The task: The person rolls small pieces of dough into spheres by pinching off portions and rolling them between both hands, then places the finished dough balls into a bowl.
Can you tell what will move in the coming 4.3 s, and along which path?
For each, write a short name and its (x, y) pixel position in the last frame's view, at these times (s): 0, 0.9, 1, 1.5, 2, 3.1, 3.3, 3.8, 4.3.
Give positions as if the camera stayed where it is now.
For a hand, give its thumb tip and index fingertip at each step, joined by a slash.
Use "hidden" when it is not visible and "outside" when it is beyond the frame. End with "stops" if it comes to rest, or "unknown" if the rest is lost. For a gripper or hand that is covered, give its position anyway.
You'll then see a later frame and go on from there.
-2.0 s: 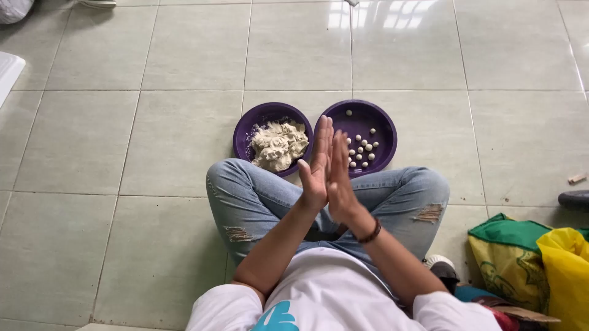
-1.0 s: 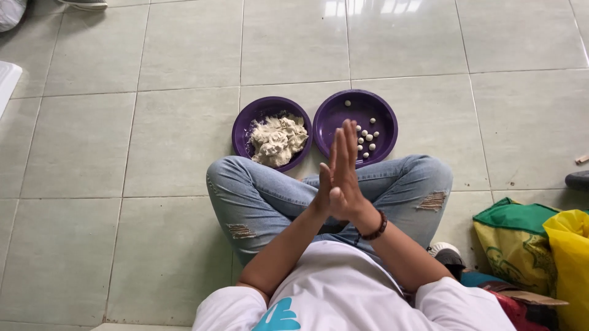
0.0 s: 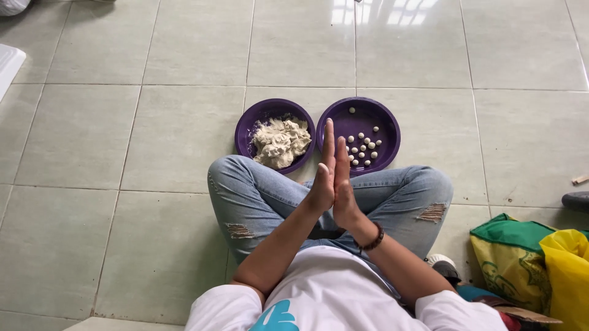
left hand: (328, 165)/(335, 124) (336, 183)/(335, 126) (330, 193)/(335, 127) (323, 184)/(325, 120) (327, 179)/(330, 122) (324, 156)/(327, 122) (331, 160)/(331, 127) (341, 158)/(335, 125) (329, 162)/(337, 128)

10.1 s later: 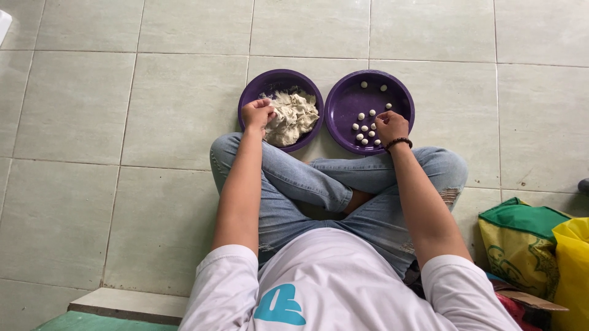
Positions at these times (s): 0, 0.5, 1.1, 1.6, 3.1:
small piece of white dough: (271, 111) (274, 112) (280, 115) (287, 113) (331, 160)
left hand: (272, 109)/(269, 102) (274, 115)/(270, 107) (278, 120)/(280, 117) (292, 111)/(288, 109) (312, 121)/(338, 126)
right hand: (378, 122)/(378, 119) (378, 123)/(378, 121) (379, 122)/(379, 119) (352, 130)/(353, 122) (319, 153)/(318, 148)

